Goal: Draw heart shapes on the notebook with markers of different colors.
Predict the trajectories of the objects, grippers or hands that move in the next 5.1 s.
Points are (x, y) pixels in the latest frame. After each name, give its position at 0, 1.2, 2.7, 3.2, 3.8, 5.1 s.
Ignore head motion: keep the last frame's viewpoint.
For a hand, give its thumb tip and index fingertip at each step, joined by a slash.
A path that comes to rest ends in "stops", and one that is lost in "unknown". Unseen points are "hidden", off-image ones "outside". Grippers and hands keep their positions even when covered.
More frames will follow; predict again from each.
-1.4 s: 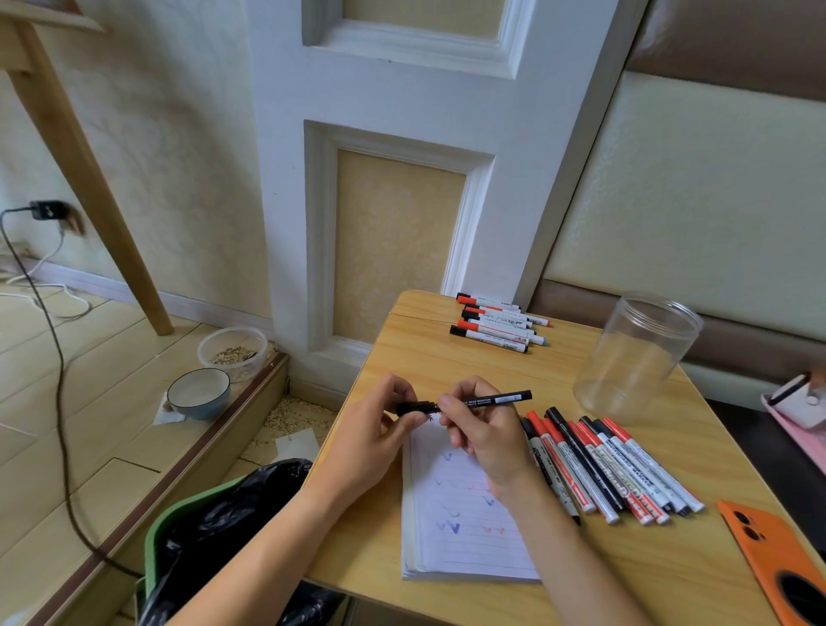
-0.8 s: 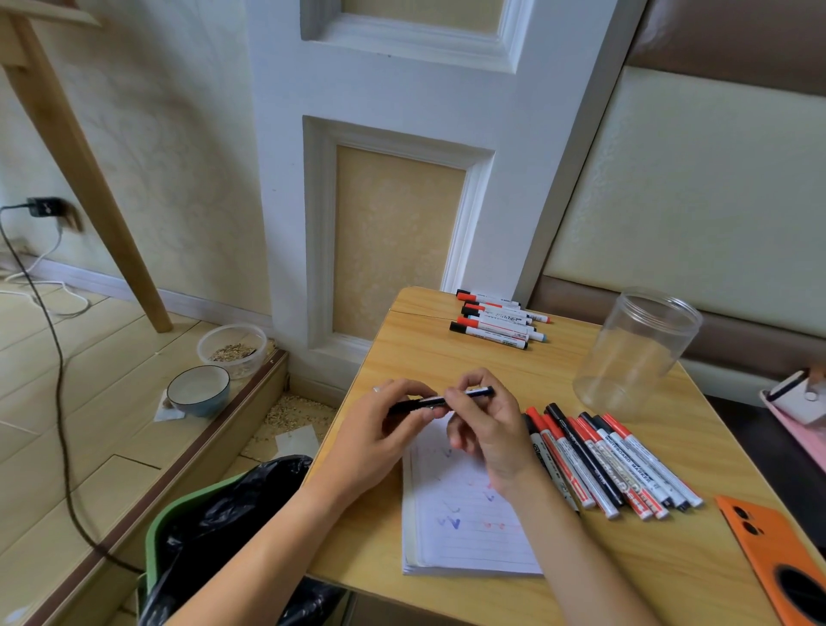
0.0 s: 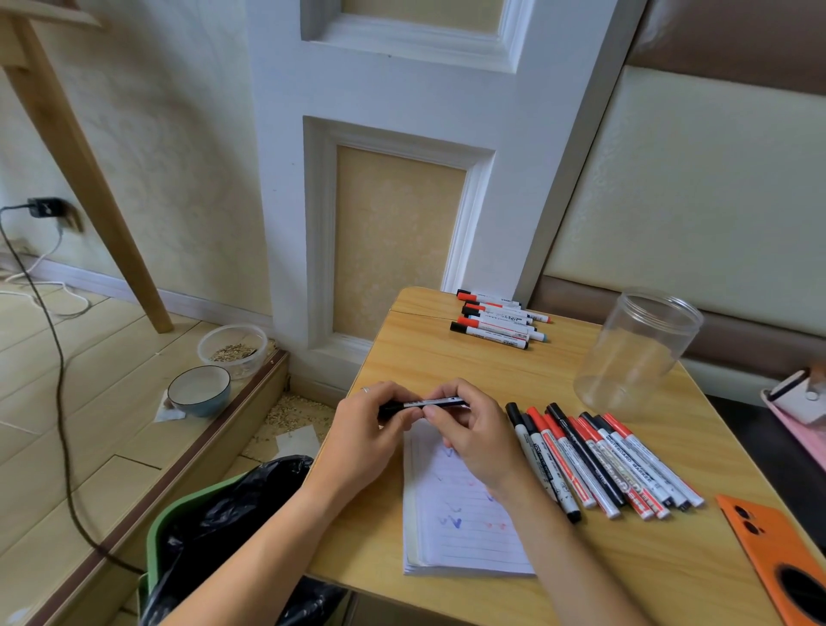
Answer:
all-black marker: (425, 405) (586, 413) hidden hidden (591, 447) (591, 447)
white marker with black ends: (489, 336) (489, 336) (479, 332) (480, 339) (446, 423) (452, 437)
black marker cap: (458, 328) (458, 328) (458, 326) (457, 334) (425, 417) (430, 425)
left hand: (419, 408)/(420, 405) (434, 436)/(434, 393) (442, 423)/(422, 379) (442, 423)/(422, 381) (428, 425)/(436, 397) (427, 418)/(432, 427)
right hand: (428, 406)/(429, 405) (589, 444)/(590, 442) (492, 346)/(485, 332) (490, 339)/(488, 334) (447, 434)/(449, 424) (434, 435)/(454, 434)

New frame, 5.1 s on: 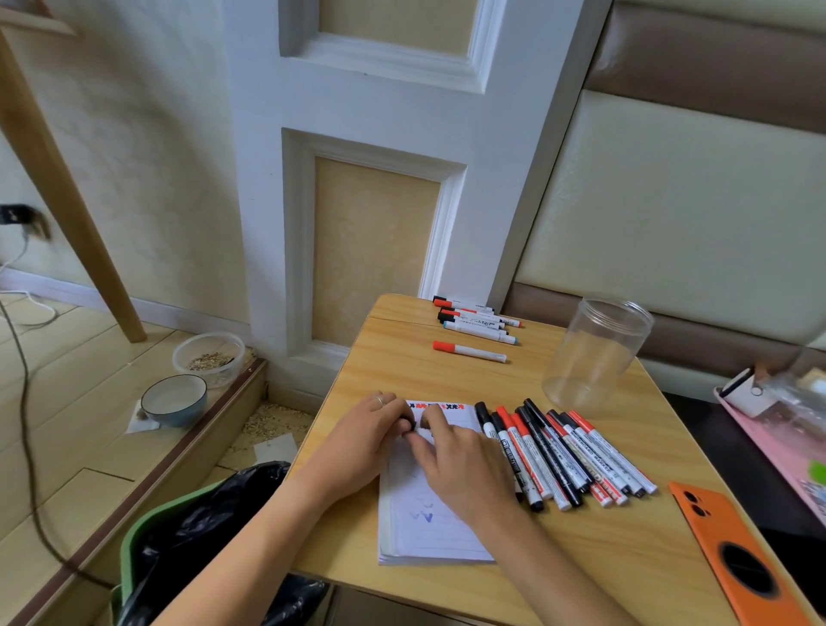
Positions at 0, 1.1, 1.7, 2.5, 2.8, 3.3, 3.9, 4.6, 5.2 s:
white marker with black ends: (426, 435) (432, 432) (447, 397) (464, 392) (460, 392) (461, 392) (458, 392) (458, 393) (468, 393)
black marker cap: (405, 425) (409, 389) stops
left hand: (402, 417)/(407, 427) (408, 409)/(396, 366) (415, 446)/(391, 389) (414, 446)/(392, 389) (413, 447)/(391, 390) (415, 446)/(396, 392) (413, 448)/(395, 393) (413, 447)/(396, 393) (397, 391)/(394, 383)
right hand: (409, 434)/(428, 433) (418, 431)/(424, 416) (455, 389)/(439, 361) (426, 395)/(433, 404) (423, 396)/(429, 405) (424, 395)/(431, 404) (422, 395)/(429, 404) (423, 398)/(429, 407) (430, 394)/(433, 403)

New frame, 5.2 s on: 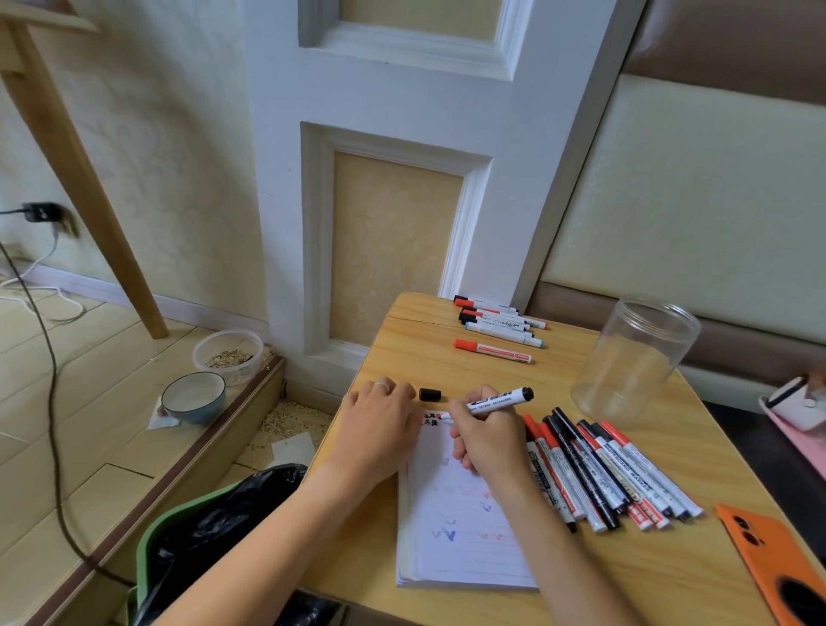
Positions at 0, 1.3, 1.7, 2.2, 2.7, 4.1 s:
white marker with black ends: (494, 403) (479, 412) (444, 394) (423, 417) (425, 413) (535, 459)
black marker cap: (430, 395) (420, 421) (397, 407) (377, 419) (379, 414) (509, 421)
left hand: (417, 397)/(414, 388) (435, 426)/(437, 413) (416, 404)/(414, 405) (420, 415)/(419, 413) (415, 410)/(409, 399) (437, 445)/(415, 397)
right hand: (452, 401)/(456, 411) (436, 408)/(441, 418) (474, 388)/(479, 396) (432, 410)/(437, 417) (428, 411)/(428, 406) (524, 466)/(550, 465)

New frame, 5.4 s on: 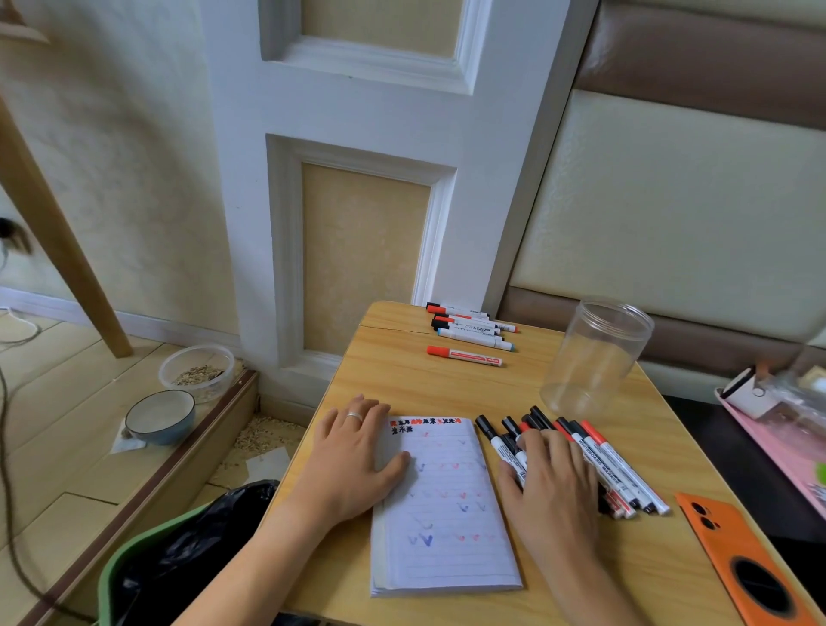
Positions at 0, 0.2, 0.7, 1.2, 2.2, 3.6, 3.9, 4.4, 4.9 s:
white marker with black ends: (505, 453) (492, 440) (512, 474) (512, 474) (512, 474) (512, 474) (512, 474) (512, 474) hidden
white marker with red tip: (466, 356) (466, 356) (453, 353) (434, 349) (404, 442) (417, 453) (416, 451) (438, 421) (459, 388)
red marker cap: (439, 351) (439, 351) (436, 351) (422, 346) (396, 439) (403, 394) stops
left hand: (406, 448)/(389, 400) (407, 448)/(381, 396) (407, 446)/(379, 395) (408, 447)/(382, 398) (388, 426)/(389, 444) (409, 390)/(409, 386) (394, 398)/(396, 372) (420, 468)/(391, 395) (417, 467)/(395, 399)
right hand: (506, 471)/(523, 452) (497, 442)/(511, 435) (450, 361)/(445, 336) (442, 358)/(435, 342) (401, 445)/(415, 451) (394, 448)/(413, 444) (398, 443)/(414, 434) (442, 420)/(445, 420) (434, 389)/(433, 385)

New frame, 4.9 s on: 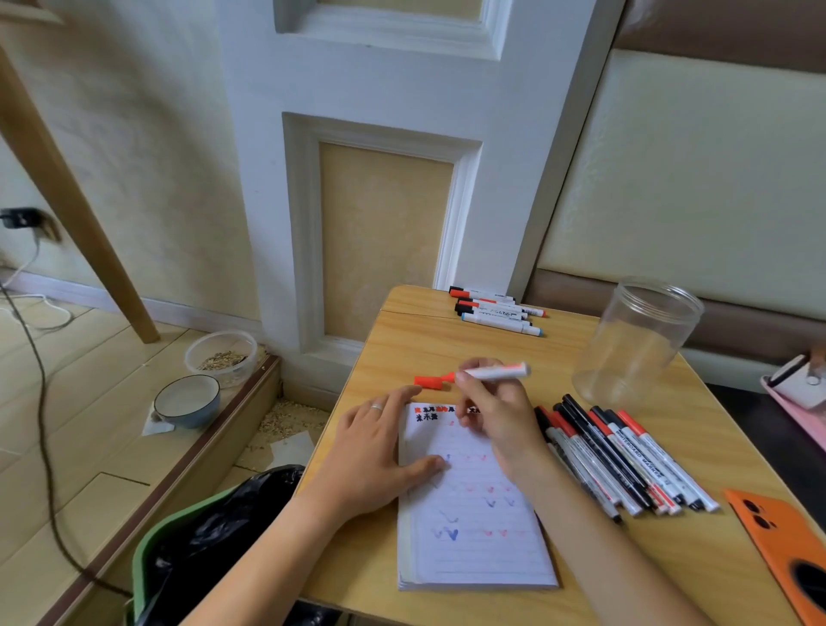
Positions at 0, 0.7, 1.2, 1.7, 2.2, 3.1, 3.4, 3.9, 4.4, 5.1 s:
white marker with red tip: (488, 374) (490, 399) (487, 399) (486, 399) (486, 398) (486, 402) (487, 401) (487, 403) (504, 402) (457, 409)
red marker cap: (427, 382) (427, 382) (427, 382) (427, 382) (427, 382) (427, 382) (427, 382) (422, 381) (417, 411) (411, 419)
left hand: (445, 457)/(420, 386) (440, 459)/(442, 428) (441, 459)/(445, 426) (439, 453)/(445, 422) (435, 455)/(444, 420) (437, 453)/(428, 413) (418, 389)/(417, 370) (408, 381)/(418, 373) (401, 420)/(418, 408) (434, 417)/(432, 413)
right hand: (460, 375)/(460, 371) (458, 399)/(468, 411) (456, 401)/(465, 414) (456, 402)/(467, 414) (454, 400)/(464, 412) (454, 406)/(465, 415) (455, 407)/(467, 416) (456, 405)/(464, 416) (464, 393)/(472, 410) (487, 364)/(467, 385)

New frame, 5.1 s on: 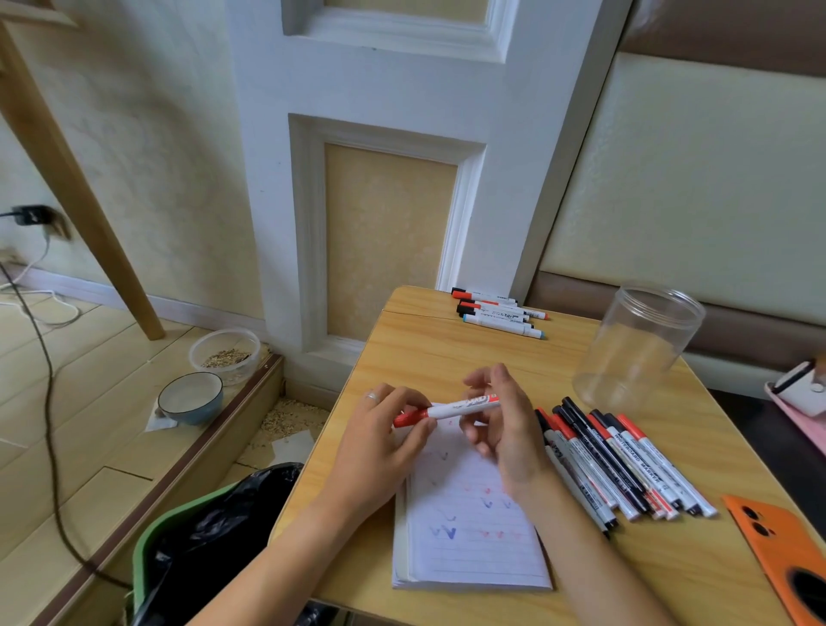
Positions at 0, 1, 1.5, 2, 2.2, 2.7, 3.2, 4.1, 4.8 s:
white marker with red tip: (454, 409) (427, 423) (430, 424) (471, 382) (539, 406) (556, 430) (573, 454) (573, 454) hidden
red marker cap: (409, 418) (394, 425) (393, 422) (454, 351) (523, 376) (536, 397) (549, 417) (549, 417) hidden
white marker with light blue end: (502, 325) (502, 325) (502, 325) (502, 325) (502, 325) (502, 325) (502, 325) (490, 327) (460, 393)
left hand: (432, 417)/(431, 413) (421, 425)/(416, 424) (425, 423)/(417, 393) (430, 437)/(399, 373) (424, 438)/(413, 398) (425, 438)/(414, 401) (434, 405)/(432, 382) (436, 405)/(437, 379) (418, 422)/(418, 397)
right hand: (485, 366)/(466, 386) (435, 403)/(441, 429) (432, 421)/(423, 418) (473, 395)/(467, 373) (538, 418)/(531, 388) (526, 439)/(526, 426) (456, 451)/(459, 448) (502, 325)/(500, 319) (469, 398)/(466, 392)

